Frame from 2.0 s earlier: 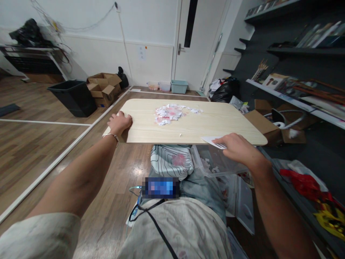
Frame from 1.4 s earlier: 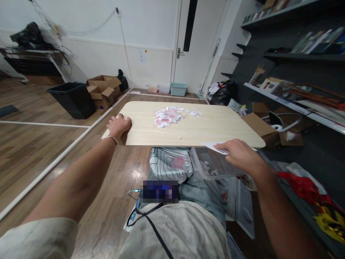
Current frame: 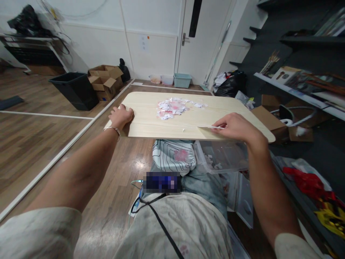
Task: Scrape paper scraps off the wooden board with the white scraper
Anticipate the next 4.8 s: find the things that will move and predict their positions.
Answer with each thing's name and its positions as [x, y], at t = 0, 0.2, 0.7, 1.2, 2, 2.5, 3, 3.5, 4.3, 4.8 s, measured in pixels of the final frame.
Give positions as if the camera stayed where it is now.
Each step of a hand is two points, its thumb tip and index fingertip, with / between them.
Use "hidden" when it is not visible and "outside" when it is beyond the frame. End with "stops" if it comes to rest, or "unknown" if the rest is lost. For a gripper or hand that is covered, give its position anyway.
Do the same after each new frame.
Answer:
right hand: [210, 130]/[211, 131] [209, 127]/[215, 129] [212, 125]/[212, 124] stops

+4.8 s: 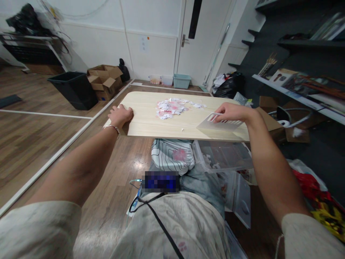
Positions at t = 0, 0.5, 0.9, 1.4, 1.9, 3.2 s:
white plastic scraper: [218, 123] [218, 123] [218, 123] [218, 123] [215, 134] hidden
right hand: [210, 123]/[211, 123] [210, 124]/[211, 123] [210, 123]/[211, 123] [211, 123]/[212, 123] [214, 135]/[207, 136] unknown

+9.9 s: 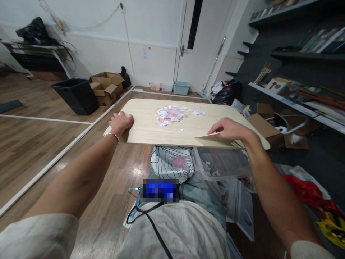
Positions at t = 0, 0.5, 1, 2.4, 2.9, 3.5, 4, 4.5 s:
white plastic scraper: [213, 135] [204, 131] [195, 128] [221, 132] stops

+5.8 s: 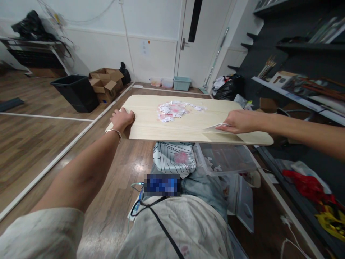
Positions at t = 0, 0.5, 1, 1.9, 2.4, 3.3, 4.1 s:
white plastic scraper: [220, 128] [209, 127] [206, 131] [202, 126] [201, 124] [208, 112] [216, 115]
right hand: [216, 127]/[233, 132] [206, 128]/[218, 131] [207, 127]/[208, 128] [202, 120]/[203, 121] [198, 114]/[199, 117] [207, 111]/[205, 112] [214, 113]/[211, 113]

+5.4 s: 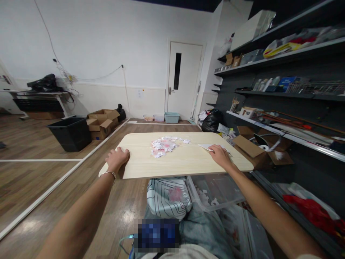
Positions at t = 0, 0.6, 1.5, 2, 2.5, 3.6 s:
white plastic scraper: [210, 149] [215, 159] [210, 150] [217, 155] [217, 155] [214, 161]
right hand: [211, 151]/[207, 149] [219, 162]/[214, 161] [206, 143]/[208, 142] [210, 141]/[214, 140] [207, 141]/[212, 139] [206, 149]/[207, 151]

